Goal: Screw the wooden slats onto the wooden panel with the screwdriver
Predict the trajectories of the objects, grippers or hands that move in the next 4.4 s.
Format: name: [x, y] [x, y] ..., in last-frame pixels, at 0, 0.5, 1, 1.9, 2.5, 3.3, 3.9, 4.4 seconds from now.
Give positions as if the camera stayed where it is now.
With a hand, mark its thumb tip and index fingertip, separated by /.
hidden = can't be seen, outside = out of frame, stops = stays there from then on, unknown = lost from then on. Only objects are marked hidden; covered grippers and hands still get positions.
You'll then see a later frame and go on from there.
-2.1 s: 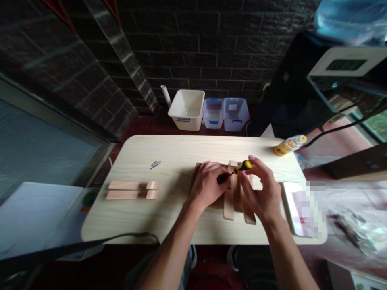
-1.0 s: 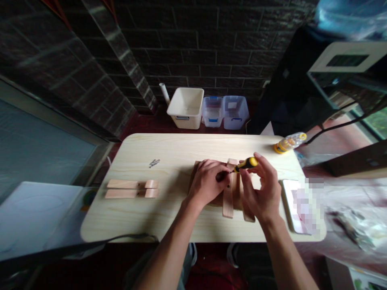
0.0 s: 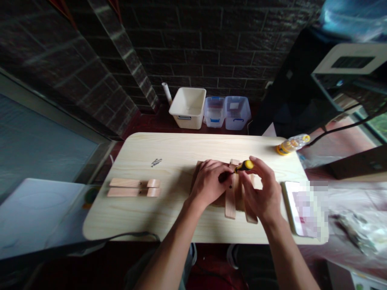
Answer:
yellow and black screwdriver: [244, 166] [246, 168] [247, 166] [244, 167] [261, 164] [246, 167] [243, 167] [242, 165]
right hand: [241, 175]/[250, 158] [242, 177]/[253, 161] [244, 176]/[255, 157] [241, 177]/[249, 160] [254, 173]/[273, 156] [244, 178]/[252, 157] [243, 177]/[247, 156] [242, 176]/[244, 157]

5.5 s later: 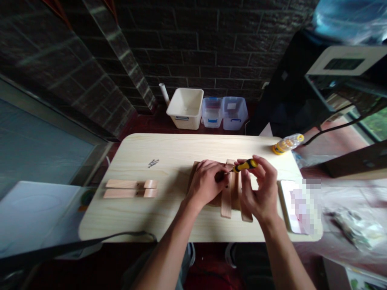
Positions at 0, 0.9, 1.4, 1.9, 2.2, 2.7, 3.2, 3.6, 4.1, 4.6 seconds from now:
right hand: [243, 176]/[254, 158] [238, 177]/[242, 158] [237, 176]/[240, 159] [243, 174]/[254, 155] [244, 174]/[254, 155] [238, 176]/[243, 157] [237, 175]/[243, 158] [239, 176]/[247, 158] stops

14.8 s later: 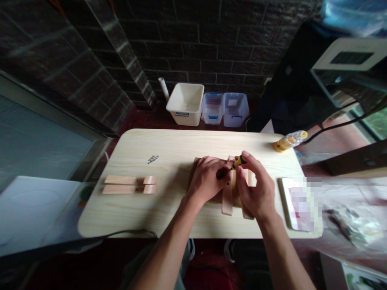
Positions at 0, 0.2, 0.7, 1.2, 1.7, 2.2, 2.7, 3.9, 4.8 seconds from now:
yellow and black screwdriver: [239, 162] [239, 163] [238, 162] [243, 163] [241, 163] [239, 162] [242, 164] [246, 162] [247, 162]
left hand: [228, 173]/[229, 172] [228, 173]/[229, 172] [228, 172]/[229, 173] [229, 172]/[228, 174] [228, 173]/[229, 173] [228, 172]/[229, 173] [229, 172]/[229, 173] [221, 179]/[225, 173] [217, 177]/[217, 177]
right hand: [239, 171]/[242, 153] [240, 172]/[242, 154] [240, 170]/[241, 153] [244, 172]/[248, 154] [242, 171]/[244, 154] [241, 170]/[242, 154] [244, 171]/[250, 155] [247, 169]/[254, 154] [248, 169]/[257, 153]

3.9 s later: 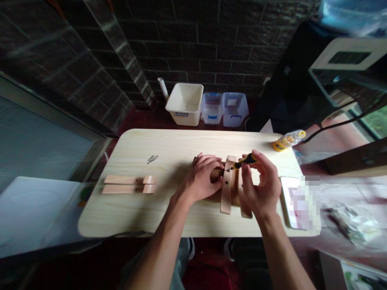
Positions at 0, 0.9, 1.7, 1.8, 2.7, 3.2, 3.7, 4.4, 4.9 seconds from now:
yellow and black screwdriver: [244, 161] [245, 161] [244, 161] [245, 161] [254, 156] [251, 157] [243, 159] [247, 160] [259, 160]
small dark screw: hidden hidden hidden hidden [225, 164] [224, 161] [218, 157] [221, 159] [231, 160]
left hand: [219, 178]/[224, 172] [216, 176]/[216, 177] [217, 173]/[216, 175] [216, 171]/[216, 172] [224, 166]/[220, 160] [223, 164]/[219, 159] [218, 158]/[213, 156] [220, 160]/[219, 158] [222, 165]/[223, 163]
right hand: [245, 168]/[252, 153] [246, 168]/[255, 152] [244, 167]/[254, 152] [244, 167]/[254, 152] [259, 159]/[272, 148] [255, 158]/[269, 152] [247, 161]/[262, 157] [249, 161]/[257, 155] [261, 161]/[269, 150]

